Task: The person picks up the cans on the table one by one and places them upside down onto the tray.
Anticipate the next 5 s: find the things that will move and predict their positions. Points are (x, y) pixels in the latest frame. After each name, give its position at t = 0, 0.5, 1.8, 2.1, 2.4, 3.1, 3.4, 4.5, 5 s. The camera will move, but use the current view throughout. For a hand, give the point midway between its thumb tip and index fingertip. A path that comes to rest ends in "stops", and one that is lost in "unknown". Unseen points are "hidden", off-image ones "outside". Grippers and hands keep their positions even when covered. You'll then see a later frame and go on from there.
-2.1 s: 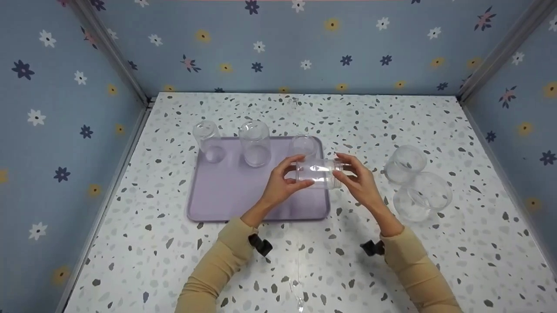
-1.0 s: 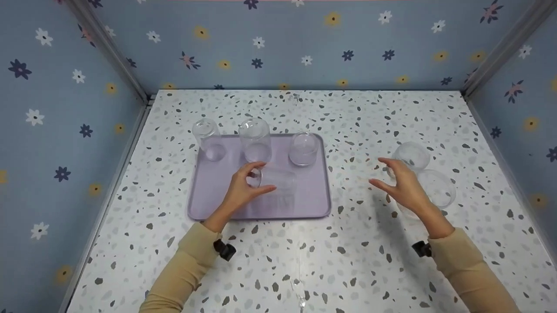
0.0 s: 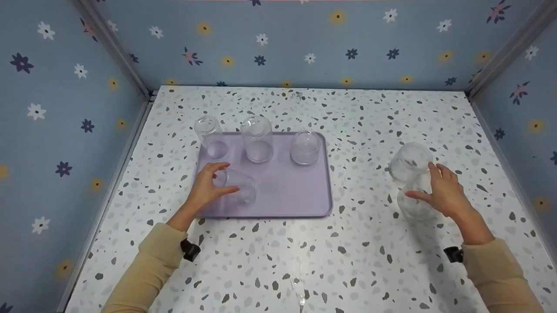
slim clear plastic can: (234, 185) (216, 186) (201, 186) stops
large wide clear plastic can: (428, 195) (428, 195) (427, 195) (423, 195) (418, 194) (393, 191) (384, 185) (355, 177) (340, 174)
left hand: (228, 172) (211, 173) (203, 175) (204, 173) (203, 171) (220, 162) (230, 160) (260, 162) (271, 163)
right hand: (412, 174) (411, 179) (413, 180) (411, 179) (409, 179) (392, 176) (382, 173) (358, 167) (349, 166)

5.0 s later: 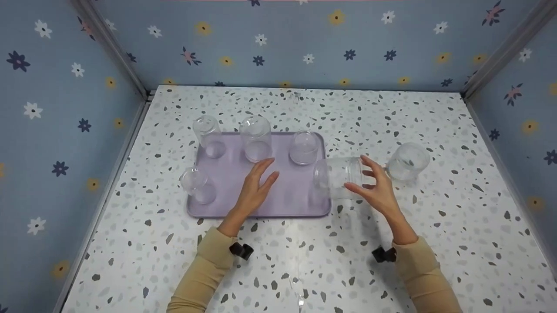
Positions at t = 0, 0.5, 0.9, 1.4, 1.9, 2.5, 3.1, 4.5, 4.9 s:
large wide clear plastic can: (339, 173) (327, 177) (321, 181) (314, 183) (314, 184) (306, 185) (286, 186) (259, 184) (257, 185)
left hand: (270, 162) (281, 163) (287, 166) (290, 170) (292, 171) (290, 172) (277, 172) (263, 173) (262, 173)
right hand: (347, 166) (340, 166) (333, 168) (325, 170) (323, 171) (325, 169) (336, 169) (384, 154) (388, 152)

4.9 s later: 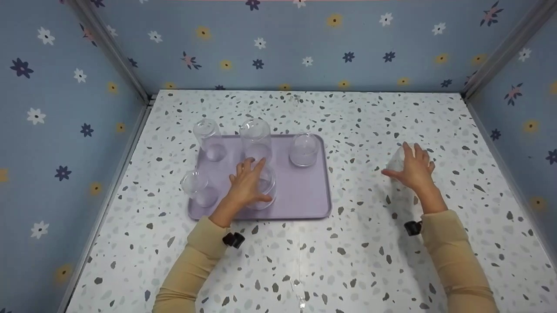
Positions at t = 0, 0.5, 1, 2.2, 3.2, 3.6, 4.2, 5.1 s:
medium clear plastic can: (408, 164) (408, 164) (409, 163) (403, 165) (374, 160) (363, 160) (350, 165) (333, 176)
left hand: (262, 175) (261, 175) (261, 176) (269, 168) (285, 158) (291, 159) (301, 159) (314, 167)
right hand: (388, 153) (392, 148) (393, 148) (394, 150) (376, 147) (368, 148) (357, 152) (342, 159)

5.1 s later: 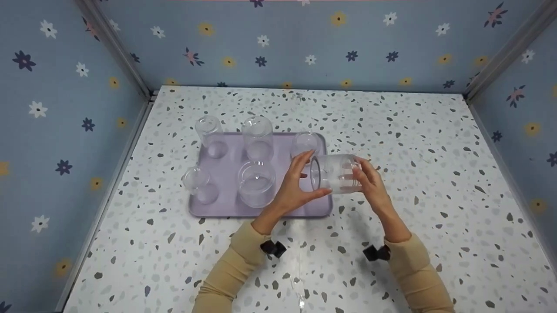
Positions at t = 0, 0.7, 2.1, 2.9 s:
medium clear plastic can: (336, 174) (332, 176) (317, 182) (310, 182)
right hand: (344, 158) (342, 161) (342, 166) (345, 170)

